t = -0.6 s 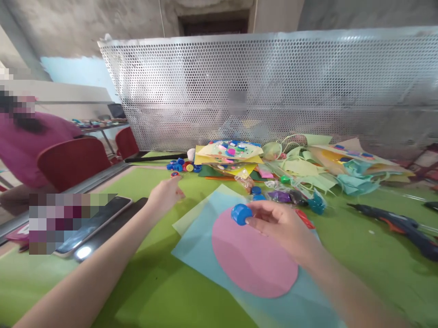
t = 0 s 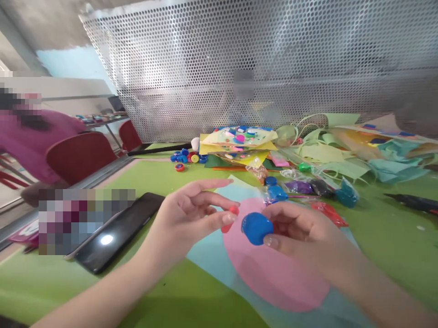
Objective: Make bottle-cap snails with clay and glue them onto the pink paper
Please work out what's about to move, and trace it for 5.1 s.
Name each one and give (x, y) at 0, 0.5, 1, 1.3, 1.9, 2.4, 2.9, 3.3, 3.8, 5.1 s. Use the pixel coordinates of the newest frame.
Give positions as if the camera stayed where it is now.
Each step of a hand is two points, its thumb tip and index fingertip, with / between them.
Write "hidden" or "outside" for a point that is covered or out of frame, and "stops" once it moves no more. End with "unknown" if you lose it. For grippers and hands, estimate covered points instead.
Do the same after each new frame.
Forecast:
blue bottle cap: (257, 228) (253, 237) (256, 235) (259, 238) (263, 244) (266, 251) (269, 253) (269, 254) (266, 237) (256, 232)
red clay roll: (230, 217) (236, 226) (242, 228) (246, 231) (249, 239) (250, 246) (253, 252) (254, 255) (253, 240) (245, 236)
left hand: (235, 212)/(232, 184) (241, 223)/(243, 195) (229, 214)/(247, 203) (236, 219)/(260, 206) (247, 250)/(267, 211) (265, 308)/(272, 215) (261, 313)/(272, 213) (268, 320)/(276, 212) (228, 268)/(251, 212) (232, 222)/(234, 231)
right hand: (258, 236)/(253, 223) (255, 243)/(253, 232) (258, 244)/(253, 231) (262, 247)/(256, 235) (267, 256)/(266, 235) (270, 263)/(266, 242) (280, 278)/(273, 251) (278, 275)/(271, 251) (271, 242)/(262, 231) (261, 235)/(251, 226)

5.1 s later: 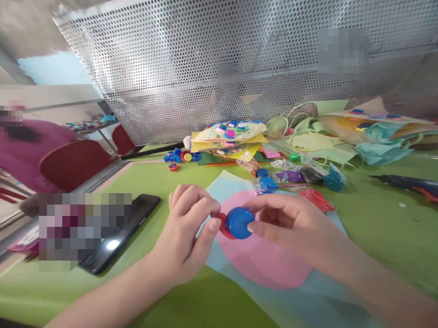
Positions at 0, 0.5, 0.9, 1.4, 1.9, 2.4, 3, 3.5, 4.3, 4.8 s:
left hand: (216, 215)/(219, 223) (212, 220)/(215, 207) (211, 222)/(221, 198) (211, 227)/(212, 183) (219, 216)/(217, 231) (213, 214)/(217, 228) (208, 212)/(209, 229) (208, 213)/(214, 226) (221, 212)/(215, 181) (222, 211)/(206, 169)

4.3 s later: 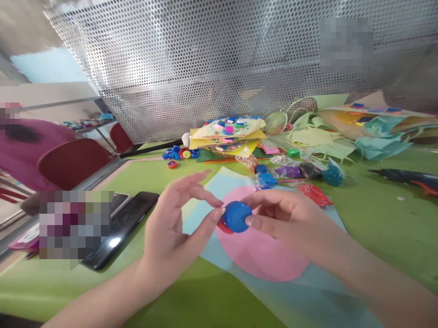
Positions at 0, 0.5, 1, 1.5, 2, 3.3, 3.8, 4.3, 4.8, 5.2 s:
blue bottle cap: (237, 216) (237, 216) (239, 215) (241, 213) (245, 213) (250, 206) (249, 206) (248, 210) (243, 210) (245, 203)
red clay roll: (222, 224) (221, 221) (222, 220) (222, 217) (226, 214) (232, 208) (230, 206) (228, 208) (224, 207) (227, 203)
left hand: (218, 207)/(212, 176) (218, 206)/(202, 164) (204, 224)/(196, 164) (211, 221)/(193, 163) (226, 238)/(202, 177) (218, 212)/(192, 156) (234, 235)/(218, 222) (240, 241)/(230, 238) (239, 231)/(224, 239) (243, 248)/(223, 252)
right hand: (241, 218)/(235, 212) (242, 219)/(236, 213) (242, 214)/(237, 212) (243, 216)/(238, 210) (248, 221)/(244, 212) (250, 209)/(246, 206) (249, 209)/(246, 204) (248, 216)/(246, 208) (246, 219)/(244, 213) (247, 209)/(245, 203)

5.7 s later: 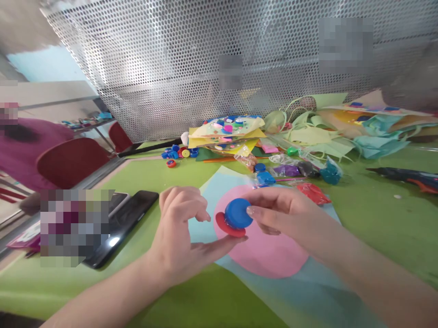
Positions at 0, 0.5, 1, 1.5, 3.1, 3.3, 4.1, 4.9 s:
red clay roll: (225, 227) (222, 225) (231, 227) (225, 228) (223, 230) (222, 210) (219, 208) (221, 212)
left hand: (239, 230)/(205, 224) (236, 229)/(210, 228) (228, 230)/(211, 243) (211, 219)/(215, 236) (200, 222)/(210, 209) (227, 233)/(201, 204) (221, 219)/(211, 235) (243, 237)/(209, 230)
right hand: (241, 209)/(236, 207) (239, 213)/(234, 210) (247, 203)/(234, 198) (242, 212)/(232, 204) (243, 210)/(234, 208) (243, 208)/(238, 204) (243, 227)/(243, 216) (246, 210)/(241, 211)

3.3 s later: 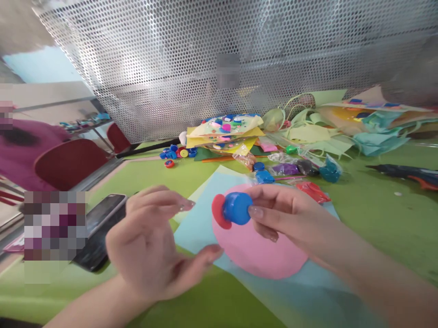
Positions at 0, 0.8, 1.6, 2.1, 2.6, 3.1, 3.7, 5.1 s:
blue bottle cap: (237, 208) (237, 212) (237, 211) (235, 216) (235, 207) (238, 206) (233, 205) (235, 218)
red clay roll: (219, 211) (217, 210) (218, 214) (218, 225) (220, 215) (228, 217) (226, 198) (233, 208)
left hand: (223, 235)/(196, 207) (219, 221)/(208, 237) (241, 239)/(206, 233) (219, 251)/(199, 238) (217, 243)/(205, 237) (202, 199)/(199, 217) (226, 212)/(213, 175) (229, 209)/(229, 190)
right hand: (241, 209)/(236, 205) (240, 229)/(240, 217) (243, 211)/(239, 213) (242, 215)/(233, 211) (242, 203)/(232, 197) (246, 200)/(235, 195) (245, 212)/(233, 211) (243, 219)/(230, 206)

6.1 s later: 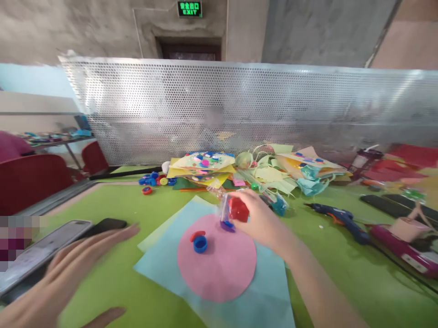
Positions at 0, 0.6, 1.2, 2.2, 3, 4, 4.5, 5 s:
plastic bag of red clay: (237, 210) (210, 229) (202, 236) (220, 219) (203, 234) (259, 224) (255, 225) (247, 229)
small pinch of red clay: hidden hidden hidden (190, 208) hidden (194, 213) (197, 228) (197, 226)
left hand: (126, 291)/(135, 237) (188, 231)/(194, 213) (200, 230)/(175, 186) (185, 207)/(178, 188) (197, 228)/(185, 193) (190, 209)/(186, 194) (199, 227)/(194, 198) (197, 225)/(196, 202)
right hand: (234, 219)/(230, 196) (214, 240)/(200, 218) (208, 243)/(197, 223) (219, 223)/(217, 204) (207, 243)/(200, 220) (254, 220)/(260, 221) (217, 229)/(217, 218) (213, 233)/(209, 220)

